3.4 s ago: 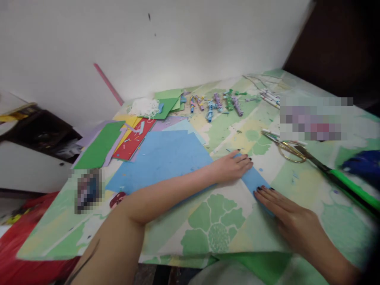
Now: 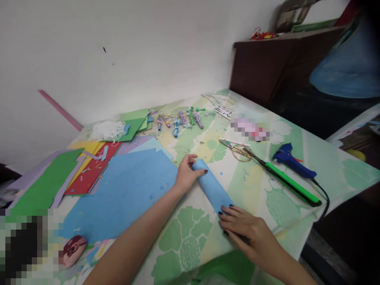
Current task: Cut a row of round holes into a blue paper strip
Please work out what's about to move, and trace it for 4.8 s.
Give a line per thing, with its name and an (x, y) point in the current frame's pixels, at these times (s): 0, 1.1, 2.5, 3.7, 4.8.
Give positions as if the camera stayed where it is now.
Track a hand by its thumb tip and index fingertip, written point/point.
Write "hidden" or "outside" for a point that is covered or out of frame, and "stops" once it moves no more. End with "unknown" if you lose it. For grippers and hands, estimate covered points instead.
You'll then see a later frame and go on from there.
folded blue paper strip: (214, 190) (182, 174) (173, 185) (177, 190) (177, 189)
gold scissors: (237, 150) (230, 145) (227, 161) (228, 177) (229, 175)
left hand: (207, 172)/(199, 157) (183, 148)/(183, 143) (192, 161)/(196, 159) (198, 165)/(202, 167) (199, 166)/(203, 166)
right hand: (229, 231)/(217, 224) (226, 158)/(229, 155) (217, 170)/(215, 155) (214, 184)/(218, 184) (216, 183)/(217, 182)

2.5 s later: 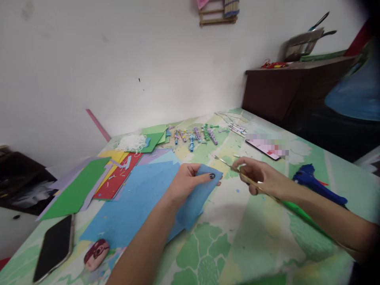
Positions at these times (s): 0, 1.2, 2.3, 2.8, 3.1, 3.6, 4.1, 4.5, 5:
folded blue paper strip: (198, 196) (201, 202) stops
gold scissors: (246, 178) (248, 195) (249, 193) (248, 194) (248, 194) (246, 192) (251, 196) (249, 195) (247, 193)
left hand: (216, 175)/(218, 174) (222, 180)/(224, 182) stops
right hand: (239, 186)/(235, 172) (236, 199)/(239, 200) (237, 199)/(237, 198) (234, 200)/(236, 200) (234, 201)/(237, 203) (234, 199)/(238, 201) (236, 202)/(238, 202) (236, 201)/(240, 204) (238, 203)/(241, 206)

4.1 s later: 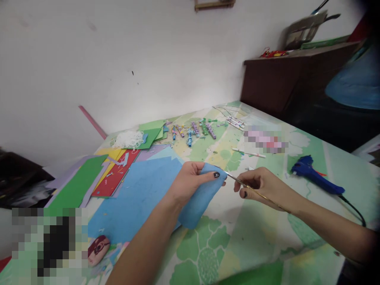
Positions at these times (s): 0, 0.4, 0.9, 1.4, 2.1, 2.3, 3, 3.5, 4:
folded blue paper strip: (199, 197) (199, 197) (201, 195) (202, 198) (203, 198) (204, 200) (218, 185) (225, 195) (245, 193)
gold scissors: (249, 188) (248, 188) (245, 186) (246, 188) (246, 188) (250, 180) (251, 205) (253, 213) (281, 214)
left hand: (221, 175)/(222, 175) (221, 174)/(223, 176) (221, 175)/(223, 174) (224, 176)/(227, 176) (225, 178)/(227, 178) (220, 170)/(222, 171) (209, 161)/(205, 156) (208, 177)/(208, 171) (239, 250)/(250, 219)
right hand: (235, 196)/(237, 195) (234, 194)/(238, 197) (237, 196)/(239, 199) (231, 192)/(235, 196) (233, 197)/(240, 198) (235, 181)/(238, 187) (235, 202)/(244, 213) (248, 210)/(258, 221) (264, 209)/(269, 220)

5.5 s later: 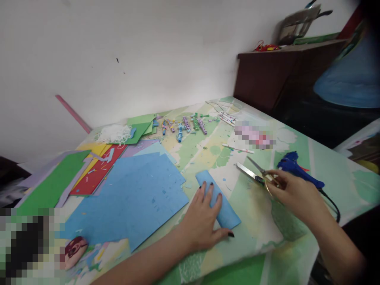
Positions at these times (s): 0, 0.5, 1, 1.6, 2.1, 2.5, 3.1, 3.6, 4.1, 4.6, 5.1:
gold scissors: (266, 175) (258, 164) stops
blue paper sheet: (151, 194) (151, 194) (149, 188) (136, 179) (180, 217) (184, 226) (182, 232) (182, 228) (185, 228) stops
left hand: (231, 230)/(222, 195) (226, 221)/(212, 181) (175, 220)/(175, 195) (132, 193)/(135, 196) (183, 266)/(191, 245) (198, 280)/(195, 253) (200, 195)/(192, 169) (186, 181)/(187, 178) (196, 177)/(195, 173) (201, 183)/(201, 175) (203, 186)/(202, 177)
right hand: (265, 184)/(264, 177) (243, 184)/(234, 176) (217, 229)/(210, 196) (218, 231)/(210, 197) (220, 232)/(212, 199) (221, 234)/(212, 202) (220, 234)/(214, 196) (220, 236)/(212, 200) (221, 237)/(212, 199) (221, 235)/(211, 202) (220, 235)/(212, 212)

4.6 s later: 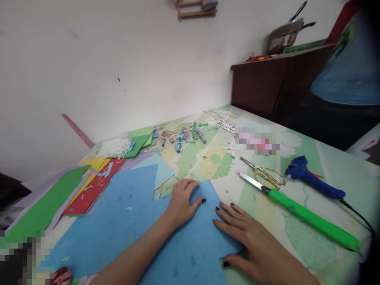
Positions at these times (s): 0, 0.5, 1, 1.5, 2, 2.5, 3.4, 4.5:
blue paper sheet: (184, 249) (185, 252) (185, 254) (183, 255) (179, 255) (176, 257) (171, 262) (181, 257)
left hand: (201, 197)/(200, 187) (203, 201)/(202, 190) (206, 208)/(204, 193) (211, 219)/(204, 192) (201, 222)/(195, 191) (196, 220)/(192, 193) (187, 207)/(186, 195) (207, 214)/(199, 189)
right hand: (226, 264)/(213, 220) (224, 264)/(214, 232) (227, 259)/(220, 245) (236, 262)/(223, 252) (236, 263)/(223, 256) (228, 240)/(215, 230) (227, 247)/(201, 194) (227, 247)/(205, 190)

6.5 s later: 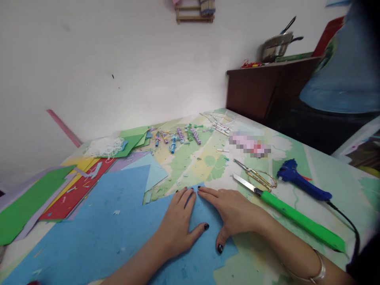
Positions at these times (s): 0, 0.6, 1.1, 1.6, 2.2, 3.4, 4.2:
folded blue paper strip: (214, 219) (214, 219) (209, 212) stops
white marker pen: hidden hidden hidden hidden (209, 153) (208, 163) (213, 160)
left hand: (205, 226)/(198, 195) (203, 225)/(197, 195) (193, 206)/(197, 196) (192, 203)/(197, 195) (205, 233)/(197, 197) (205, 235)/(197, 197) (215, 255)/(198, 198)
right hand: (217, 247)/(198, 192) (219, 246)/(196, 193) (217, 128)/(219, 126) (215, 126)/(218, 124) (208, 160)/(212, 163) (208, 172)/(207, 172) (211, 164)/(209, 167)

